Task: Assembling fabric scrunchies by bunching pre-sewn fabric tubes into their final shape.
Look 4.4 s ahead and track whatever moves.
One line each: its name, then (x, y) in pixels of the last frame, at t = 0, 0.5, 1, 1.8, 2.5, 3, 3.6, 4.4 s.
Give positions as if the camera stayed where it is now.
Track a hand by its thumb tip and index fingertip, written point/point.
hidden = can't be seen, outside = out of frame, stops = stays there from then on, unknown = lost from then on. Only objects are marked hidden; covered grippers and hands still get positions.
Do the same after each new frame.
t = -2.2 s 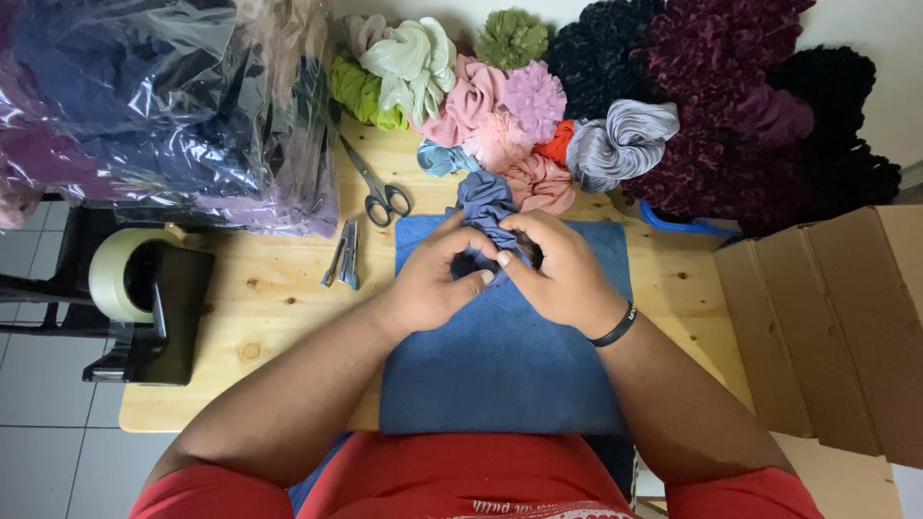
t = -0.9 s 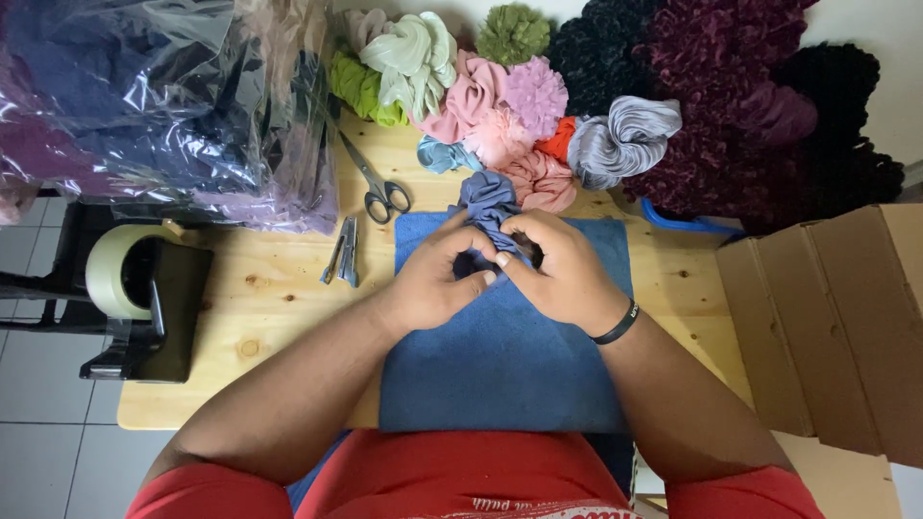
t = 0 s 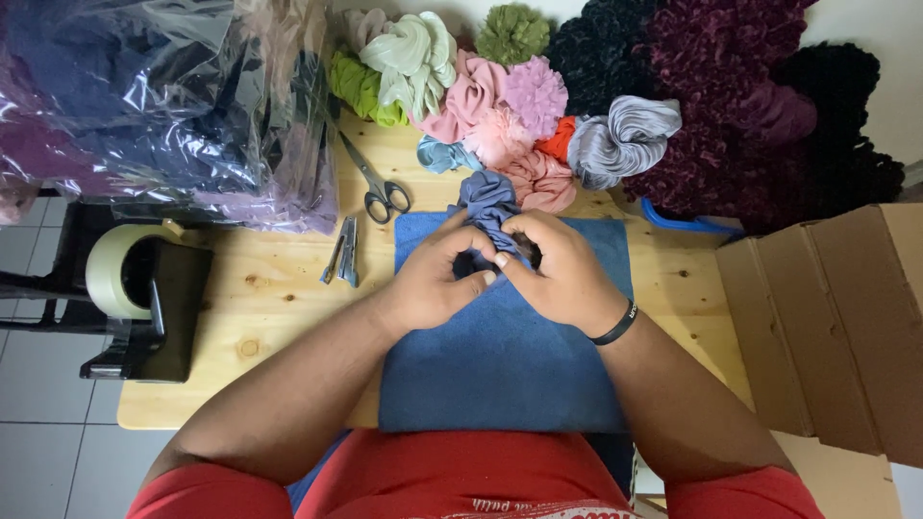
slate blue scrunchie: (487, 223) (487, 224) (488, 223) (504, 237) (486, 243) (489, 254) (502, 239) (474, 227)
small black thread snips: (528, 249) (527, 248) (530, 249) (556, 225) (535, 242) (537, 249) (556, 234) (550, 257)
left hand: (490, 274)/(490, 260) (492, 273)/(493, 258) (491, 274)/(492, 258) (488, 275)/(486, 212) (463, 271)/(478, 252) (496, 263)/(494, 206) (497, 285)/(493, 260) (470, 260)/(463, 227)
right hand: (501, 252)/(502, 229) (502, 252)/(503, 227) (502, 254)/(503, 229) (535, 226)/(523, 223) (505, 257)/(507, 210) (510, 253)/(510, 229) (526, 232)/(534, 180) (512, 256)/(508, 247)

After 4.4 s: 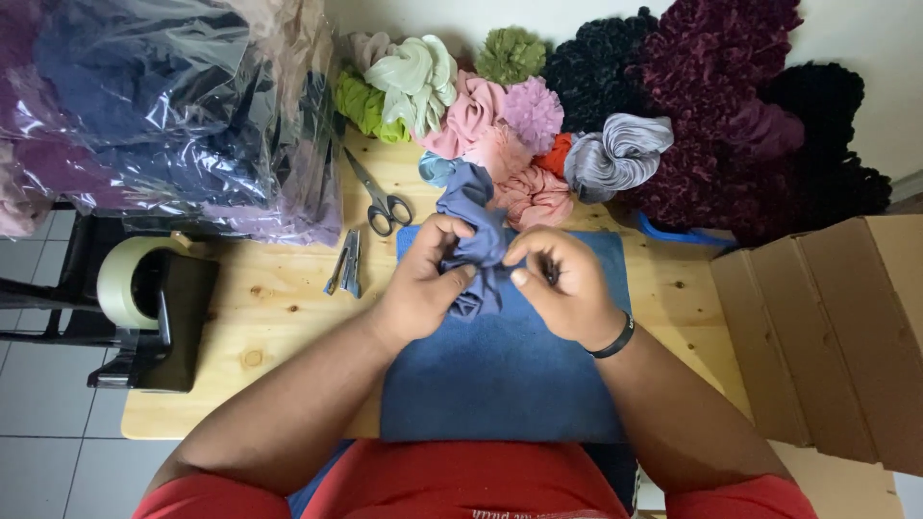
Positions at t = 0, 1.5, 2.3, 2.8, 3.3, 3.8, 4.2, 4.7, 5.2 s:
slate blue scrunchie: (475, 239) (612, 261) (680, 296) stops
pale mint green scrunchie: (414, 81) (414, 81) (414, 81) (414, 81) (425, 94) (461, 181) (447, 182) stops
light beige-grey scrunchie: (369, 49) (369, 49) (369, 49) (369, 49) (369, 49) (369, 49) (369, 49) (392, 78) (410, 82)
small black thread snips: (548, 268) hidden (526, 280) (516, 265) (515, 267) (514, 260) (519, 266) stops
left hand: (470, 271)/(464, 239) (478, 253)/(481, 244) (479, 253)/(483, 240) (488, 235)/(485, 211) (418, 127)/(406, 84) (464, 195)/(455, 151) (438, 109)/(412, 54) (396, 78)/(385, 72) (422, 113)/(410, 80)
right hand: (511, 267)/(507, 258) (602, 297)/(618, 255) (500, 295)/(509, 287) (495, 277)/(503, 272) (499, 275)/(498, 272) (497, 272)/(496, 264) (502, 273)/(506, 274) stops

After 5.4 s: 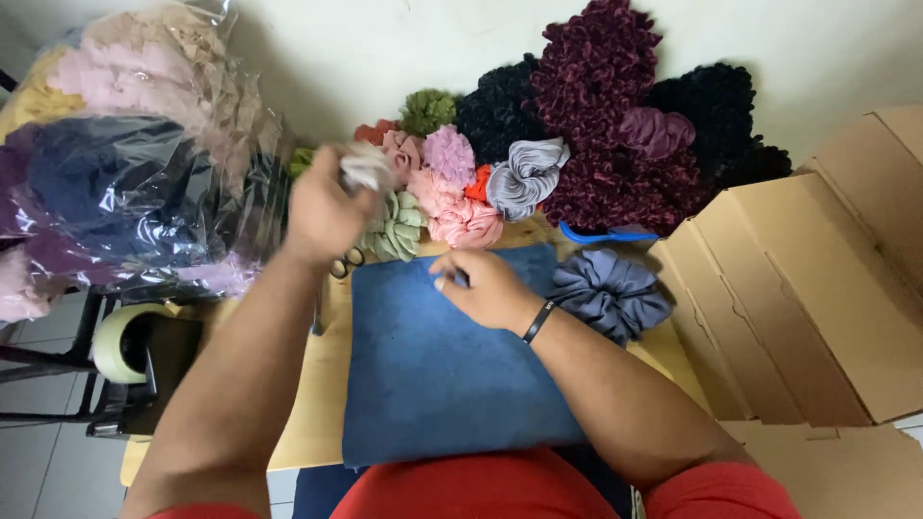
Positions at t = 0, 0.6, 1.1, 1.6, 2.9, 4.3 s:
light beige-grey scrunchie: (365, 172) (450, 276) (437, 269) (428, 266) (426, 265) (418, 263)
small black thread snips: (457, 277) (490, 246) (461, 274) (457, 265) (446, 285) (445, 274)
left hand: (381, 188)/(365, 162) (425, 315)/(440, 271) (427, 295)/(436, 290) (421, 280)/(430, 281) (416, 283)/(422, 267) (425, 274)/(417, 269)
right hand: (440, 284)/(435, 270) (467, 244)/(470, 248) (438, 288)/(437, 251) (440, 265)/(431, 248) (422, 293)/(416, 279) (427, 277)/(427, 261)

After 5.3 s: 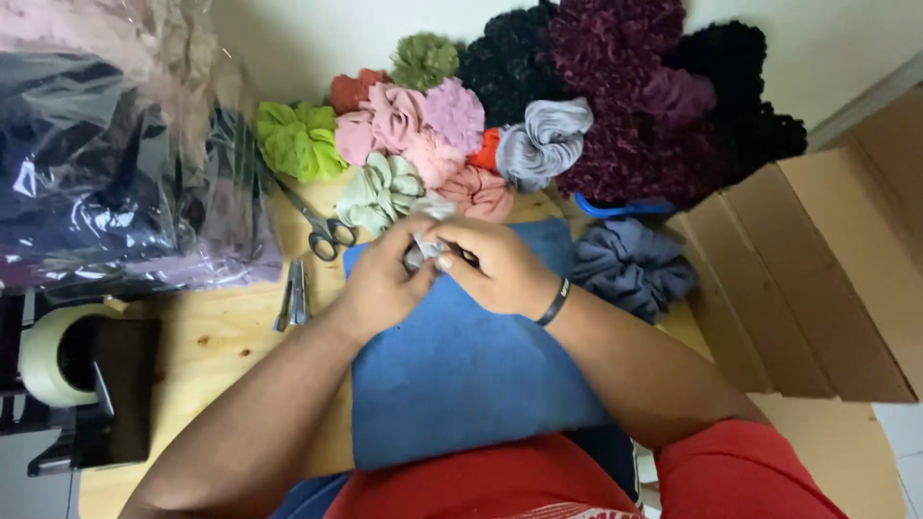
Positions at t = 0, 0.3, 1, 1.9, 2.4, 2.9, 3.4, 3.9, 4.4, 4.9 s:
light beige-grey scrunchie: (428, 232) (419, 234) (421, 238) (423, 238) (426, 246) (437, 257) (405, 237) (419, 250) stops
small black thread snips: (463, 254) (459, 256) (466, 243) (473, 234) (475, 239) (465, 249) (465, 222) (464, 247) (456, 261) (461, 247)
left hand: (439, 260)/(436, 224) (428, 252)/(428, 239) (424, 258)/(420, 248) (424, 255)/(413, 232) (414, 267)/(412, 253) (445, 294)/(437, 212) (413, 255)/(393, 226) (431, 271)/(417, 237) (421, 258)/(415, 240) (429, 262)/(421, 250)
right hand: (438, 256)/(425, 236) (436, 247)/(424, 247) (438, 241)/(433, 230) (450, 231)/(440, 222) (453, 229)/(440, 224) (442, 243)/(436, 237) (456, 224)/(440, 242) (442, 237)/(411, 222) (433, 261)/(417, 252) (439, 238)/(421, 237)

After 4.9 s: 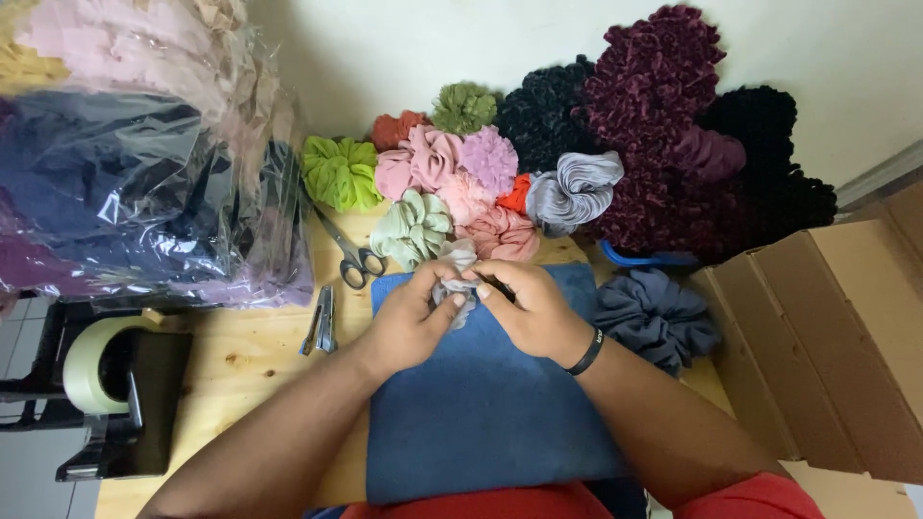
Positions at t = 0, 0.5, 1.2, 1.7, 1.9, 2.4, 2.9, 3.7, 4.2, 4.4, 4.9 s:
light beige-grey scrunchie: (457, 280) (456, 279) (459, 279) (455, 281) (456, 279) (459, 281) (467, 295) (457, 285) (468, 297) (470, 297) (460, 296)
left hand: (465, 298)/(459, 285) (461, 294)/(454, 266) (464, 293)/(454, 295) (459, 295)/(453, 273) (464, 296)/(460, 284) (468, 301)/(464, 284) (478, 323)/(473, 260) (465, 309)/(462, 275) (474, 318)/(471, 276) (467, 313)/(484, 304) (468, 320)/(475, 281)
right hand: (478, 277)/(461, 274) (482, 282)/(470, 297) (486, 272)/(473, 271) (477, 279)/(466, 283) (477, 282)/(465, 286) (482, 280)/(472, 274) (484, 285)/(489, 275) (473, 300)/(466, 293) (492, 279)/(491, 276) (493, 281)/(490, 275) (474, 292)/(473, 313)

